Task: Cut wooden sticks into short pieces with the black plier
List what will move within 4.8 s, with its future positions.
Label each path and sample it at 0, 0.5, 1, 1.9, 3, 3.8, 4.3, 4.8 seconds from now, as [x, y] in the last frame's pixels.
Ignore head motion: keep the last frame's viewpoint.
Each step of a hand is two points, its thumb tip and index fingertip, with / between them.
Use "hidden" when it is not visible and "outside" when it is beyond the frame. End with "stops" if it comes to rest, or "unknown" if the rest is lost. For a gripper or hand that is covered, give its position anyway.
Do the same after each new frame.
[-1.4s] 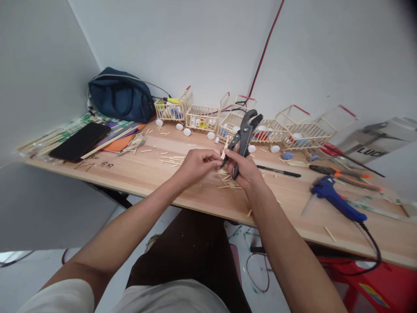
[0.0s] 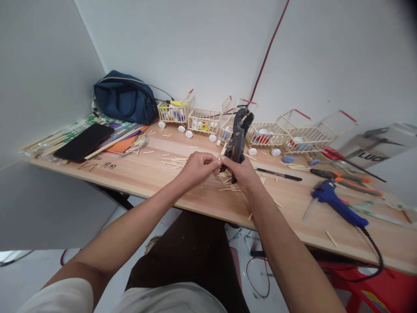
black plier: [238, 139] [243, 139] [249, 140] [239, 139] [213, 166] [202, 172] [192, 174] [183, 175]
thin wooden sticks: [222, 156] [222, 157] [225, 158] [221, 159] [188, 162] [178, 172] [171, 174] [163, 176]
left hand: [223, 162]/[219, 173] [222, 165]/[218, 174] [226, 163]/[225, 174] [228, 163]/[223, 172] [192, 163]/[193, 173] [185, 171]/[185, 180] [178, 172]/[178, 180] [170, 174]/[170, 182]
right hand: [220, 156]/[225, 160] [223, 153]/[226, 156] [228, 152]/[230, 155] [222, 156]/[225, 157] [215, 177]/[210, 183] [203, 182]/[208, 196] [193, 181]/[209, 200] [183, 182]/[202, 200]

